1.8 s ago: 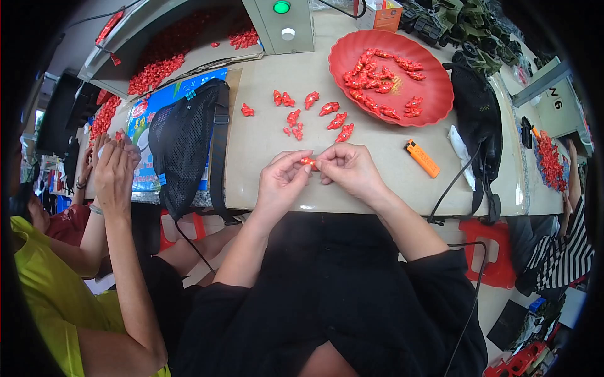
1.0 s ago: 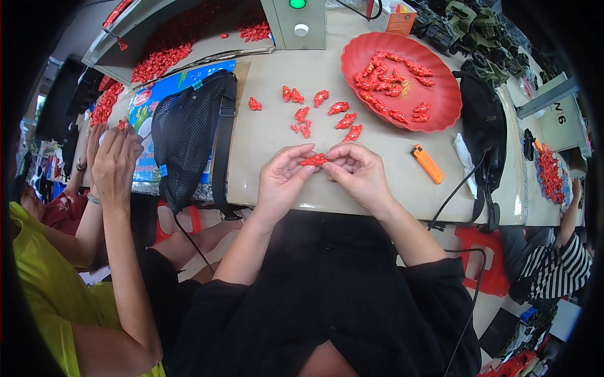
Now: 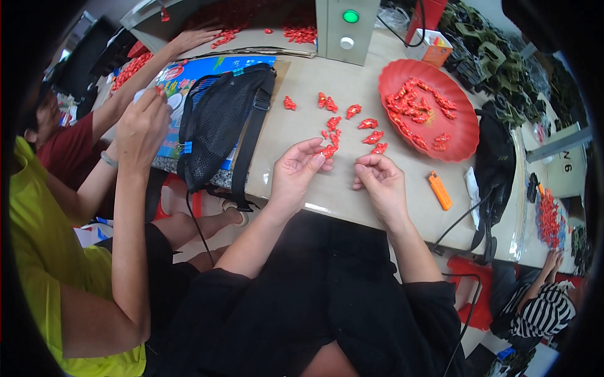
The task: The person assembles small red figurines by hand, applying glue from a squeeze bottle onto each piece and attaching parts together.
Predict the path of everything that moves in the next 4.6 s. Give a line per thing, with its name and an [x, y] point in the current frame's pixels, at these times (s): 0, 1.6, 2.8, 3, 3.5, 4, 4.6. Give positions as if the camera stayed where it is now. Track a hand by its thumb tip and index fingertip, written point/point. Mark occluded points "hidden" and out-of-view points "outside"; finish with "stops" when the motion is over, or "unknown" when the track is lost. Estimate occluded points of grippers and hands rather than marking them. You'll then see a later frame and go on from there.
red figurine with gold marks: [327, 152] hidden [371, 156] stops
white glue squeeze bottle: hidden [358, 80] [360, 75] [359, 75] [377, 137] [390, 160] [394, 158]
red figurine body: [331, 106] [331, 106] [331, 106] [331, 106] [331, 106] [328, 99] [339, 157]
left hand: [323, 157]/[323, 141] [308, 158]/[310, 144] [316, 148]/[319, 140] [295, 134]/[299, 127] [317, 109]/[328, 94] [324, 110]/[333, 91] [344, 170]/[340, 148]

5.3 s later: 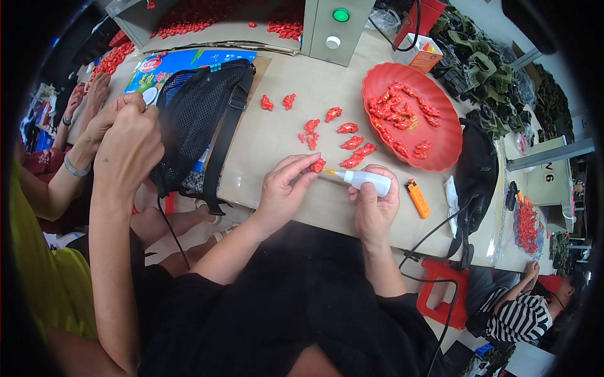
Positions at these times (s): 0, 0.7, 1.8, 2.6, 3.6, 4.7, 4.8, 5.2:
white glue squeeze bottle: [368, 182] [366, 184] [376, 171] [375, 174] [379, 173] [372, 174] [372, 175] [365, 185]
right hand: [367, 183]/[370, 171] [363, 187]/[368, 177] [397, 168]/[384, 163] [392, 169]/[381, 163] [389, 175]/[386, 163] [377, 178]/[377, 166] [376, 178]/[376, 166] [358, 187]/[368, 176]

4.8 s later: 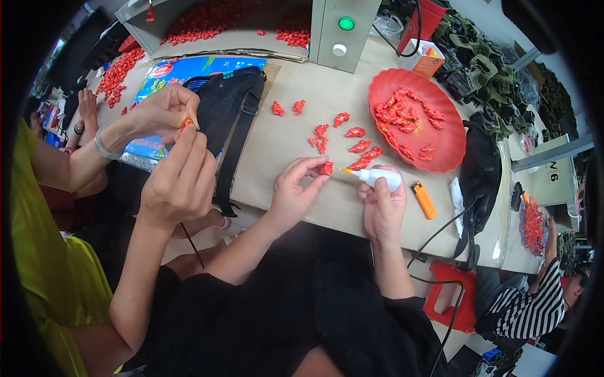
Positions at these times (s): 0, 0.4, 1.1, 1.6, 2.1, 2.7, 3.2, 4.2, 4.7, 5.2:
white glue squeeze bottle: [379, 178] [372, 188] stops
right hand: [383, 181]/[383, 169] [366, 190]/[375, 179] [362, 189]/[372, 180] stops

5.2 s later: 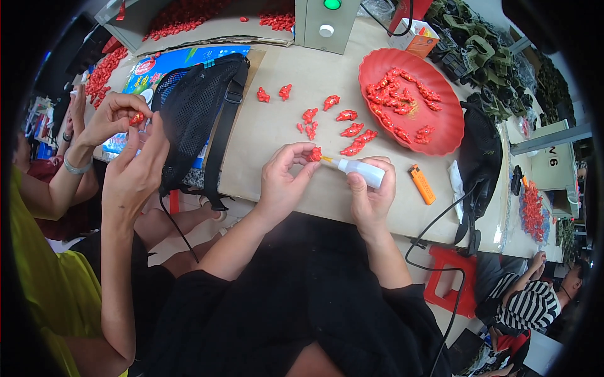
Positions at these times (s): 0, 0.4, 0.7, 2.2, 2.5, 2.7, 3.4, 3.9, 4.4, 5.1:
white glue squeeze bottle: [364, 172] [365, 172] [364, 169] [360, 170] [354, 175] [354, 175] [402, 171] [397, 173] stops
red figurine body: [315, 154] [317, 154] [314, 153] [304, 152] [305, 151] [305, 151] [294, 139] [292, 141] [295, 148] [310, 158]
small red figurine part: [311, 134] [311, 134] [311, 134] [311, 134] [311, 134] [311, 134] [311, 134] [311, 134] [312, 137] [320, 159]
left hand: [318, 165]/[315, 147] [319, 165]/[316, 147] [317, 164]/[313, 147] [312, 162]/[301, 148] [312, 160]/[301, 147] [312, 161]/[301, 147] [295, 149]/[297, 129] [287, 149]/[290, 135] [286, 149]/[296, 140] [300, 157]/[309, 148]

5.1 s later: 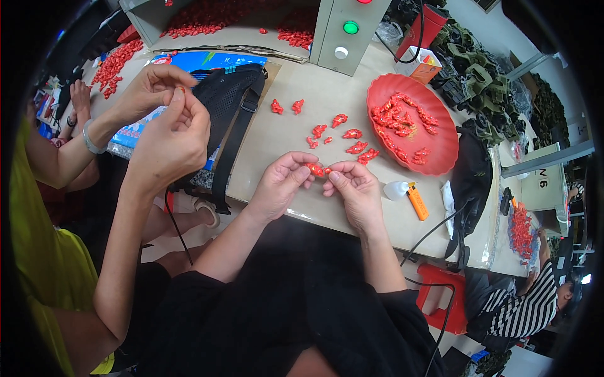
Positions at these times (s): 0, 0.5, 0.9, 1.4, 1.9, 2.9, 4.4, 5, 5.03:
red figurine body: [316, 171] [318, 173] [318, 175] [319, 176] [321, 179] [325, 178] [330, 178] [325, 181] [324, 181]
left hand: [307, 168]/[317, 161] [310, 170]/[319, 165] [312, 175]/[320, 170] [314, 176]/[321, 171] [317, 181]/[325, 173] [327, 185]/[330, 174] [327, 184]/[331, 174] [325, 187]/[330, 176] [323, 187]/[328, 176]
right hand: [334, 174]/[332, 169] [333, 179]/[331, 174] [332, 182]/[330, 177] [331, 182]/[329, 178] [331, 186]/[331, 181] [338, 185]/[338, 180] [341, 184]/[341, 180] [339, 190]/[339, 185] [336, 190]/[337, 185]

